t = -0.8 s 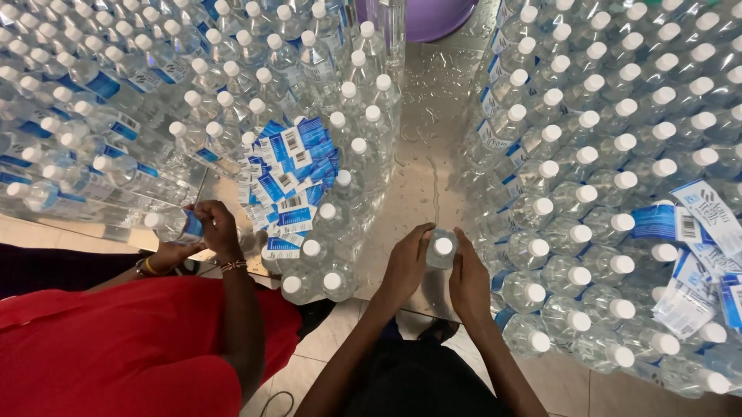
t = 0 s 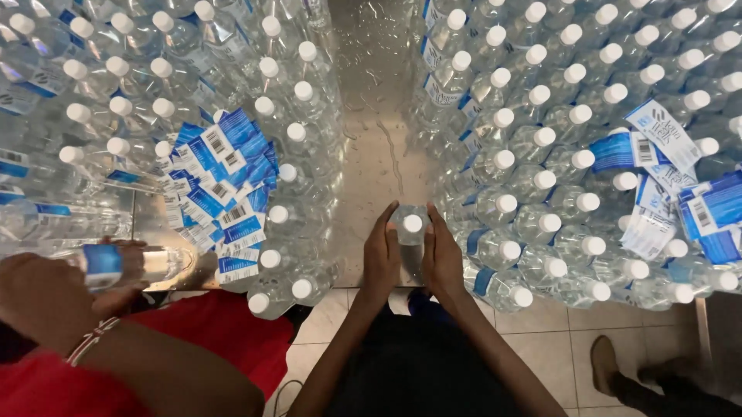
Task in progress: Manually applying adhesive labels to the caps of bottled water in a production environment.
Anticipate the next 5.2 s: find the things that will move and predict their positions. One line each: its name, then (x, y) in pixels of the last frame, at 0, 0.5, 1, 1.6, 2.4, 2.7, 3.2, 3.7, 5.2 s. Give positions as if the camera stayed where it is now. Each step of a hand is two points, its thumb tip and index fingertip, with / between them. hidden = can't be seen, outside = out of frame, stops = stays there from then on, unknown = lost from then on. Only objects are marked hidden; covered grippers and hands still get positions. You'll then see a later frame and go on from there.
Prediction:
clear water bottle with white cap: (412, 228) (411, 229) (410, 227) (403, 228) (442, 126) (448, 122) stops
bunch of blue and white labels: (667, 183) (667, 183) (667, 183) (667, 183) (667, 183) (667, 183) (650, 187) (628, 188) (646, 202)
left hand: (389, 225)/(394, 203) (388, 231)/(393, 205) (383, 225)/(389, 203) (379, 225)/(384, 220) (392, 249)/(386, 230) (425, 241)/(425, 224) (631, 179)/(685, 144) (600, 157)/(677, 123) (686, 205)/(667, 206)
right hand: (430, 226)/(430, 202) (429, 232)/(428, 210) (429, 230)/(428, 208) (399, 240)/(407, 206) (438, 120)/(447, 87) (543, 160)/(552, 130) outside outside (711, 203)/(693, 195)

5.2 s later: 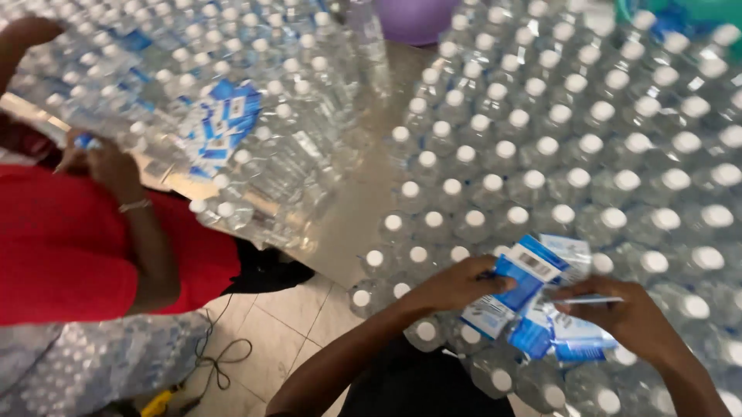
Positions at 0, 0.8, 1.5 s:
bunch of blue and white labels: (540, 299) (260, 133) (238, 112)
left hand: (511, 284)/(513, 286) (203, 119)/(203, 116) (213, 108)/(202, 97)
right hand: (563, 309)/(554, 296) (233, 143)/(256, 125) (236, 112)/(252, 72)

